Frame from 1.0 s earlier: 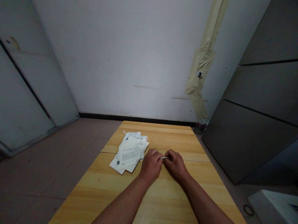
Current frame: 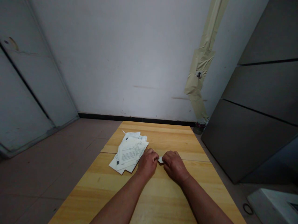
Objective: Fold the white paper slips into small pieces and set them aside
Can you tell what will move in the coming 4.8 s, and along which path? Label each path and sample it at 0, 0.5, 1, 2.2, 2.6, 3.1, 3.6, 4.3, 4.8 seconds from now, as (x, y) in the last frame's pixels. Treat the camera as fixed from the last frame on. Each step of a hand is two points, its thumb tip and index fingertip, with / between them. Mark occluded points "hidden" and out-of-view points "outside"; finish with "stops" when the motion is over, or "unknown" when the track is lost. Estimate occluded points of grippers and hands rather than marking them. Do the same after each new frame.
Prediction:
small folded white paper slip: (161, 160) (162, 160) (163, 159) (163, 160) (162, 159) (162, 159) (162, 159) (162, 157) (162, 153)
right hand: (166, 162)/(164, 163) (167, 163)/(165, 165) (168, 160)/(167, 164) (171, 163)/(167, 162) (167, 160)/(166, 161) (168, 160)/(166, 159) (169, 160)/(164, 157) (167, 158)/(163, 159) (162, 157)/(162, 153)

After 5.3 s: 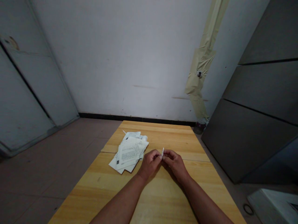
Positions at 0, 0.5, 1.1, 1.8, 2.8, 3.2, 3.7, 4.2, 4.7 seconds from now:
small folded white paper slip: (162, 154) (162, 154) (161, 155) (164, 161) (162, 158) (161, 156) (162, 159) (162, 161) (160, 157)
left hand: (160, 157)/(160, 160) (163, 158)/(162, 153) (162, 160)/(161, 153) (159, 166)/(161, 166) (160, 162)/(158, 162) (160, 160)/(160, 157) (164, 162)/(162, 158) (164, 163)/(163, 159) (161, 159)/(159, 152)
right hand: (161, 157)/(161, 153) (162, 158)/(160, 153) (161, 159)/(161, 156) (166, 165)/(163, 166) (163, 163)/(163, 165) (162, 161)/(162, 161) (165, 159)/(164, 158) (163, 160)/(165, 162) (163, 162)/(163, 158)

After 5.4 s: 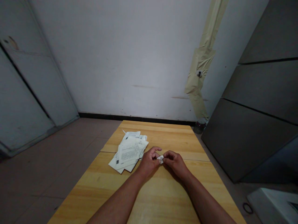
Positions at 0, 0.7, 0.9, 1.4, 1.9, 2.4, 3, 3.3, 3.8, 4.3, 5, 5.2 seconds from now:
left hand: (164, 160)/(161, 151) (165, 159)/(159, 163) (165, 162)/(159, 165) (164, 159)/(160, 161) (161, 154)/(159, 157) (163, 158)/(159, 161) (158, 162)/(160, 164) (160, 162)/(163, 161) (161, 163)/(162, 165) (163, 163)/(162, 165) (160, 163)/(163, 162) (159, 162)/(163, 162)
right hand: (163, 160)/(164, 159) (162, 159)/(164, 159) (163, 158)/(165, 160) (165, 154)/(168, 158) (164, 156)/(166, 160) (162, 158)/(164, 158) (166, 158)/(166, 163) (166, 160)/(165, 161) (167, 159)/(167, 159) (170, 160)/(167, 159) stops

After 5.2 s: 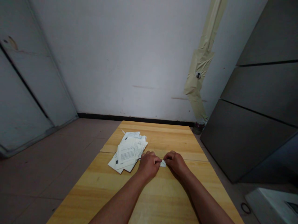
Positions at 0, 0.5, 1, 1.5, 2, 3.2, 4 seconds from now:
right hand: (167, 161)/(163, 161) (164, 165)/(163, 161) (165, 164)/(163, 161) (166, 164)/(165, 164) (163, 163)/(165, 163) (168, 167)/(165, 163) (161, 159)/(165, 161)

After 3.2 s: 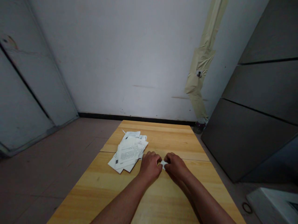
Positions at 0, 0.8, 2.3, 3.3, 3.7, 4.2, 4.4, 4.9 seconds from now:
small folded white paper slip: (163, 164) (162, 158) (163, 151) (161, 154) (161, 154) (162, 156) stops
left hand: (160, 164)/(161, 163) (161, 159)/(161, 160) (159, 151)/(156, 152) (160, 154)/(158, 149) (160, 154)/(158, 150) (163, 158)/(160, 157) stops
right hand: (169, 167)/(166, 163) (162, 159)/(166, 161) (168, 149)/(171, 152) (161, 158)/(163, 155) (162, 156)/(165, 160) stops

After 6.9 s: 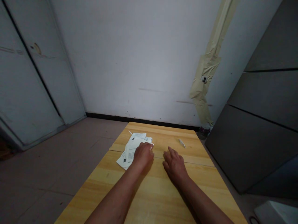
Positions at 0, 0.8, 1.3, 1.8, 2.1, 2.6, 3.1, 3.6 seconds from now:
flat white printed paper slip: (137, 152) (132, 151) (133, 151) (134, 151) (135, 151) (134, 151) (137, 155) (154, 161)
left hand: (151, 154)/(154, 149) (129, 160)/(132, 153) (129, 163)/(132, 158) (131, 158)/(134, 160) (130, 156)/(133, 159) (134, 159)/(131, 162) (135, 151)/(135, 155) (159, 170)/(160, 171)
right hand: (165, 162)/(164, 154) (162, 165)/(161, 158) (162, 165)/(161, 158) (162, 165)/(161, 158) (162, 165)/(161, 158) (162, 165)/(161, 158) (162, 165)/(160, 159) (182, 151)/(178, 146)

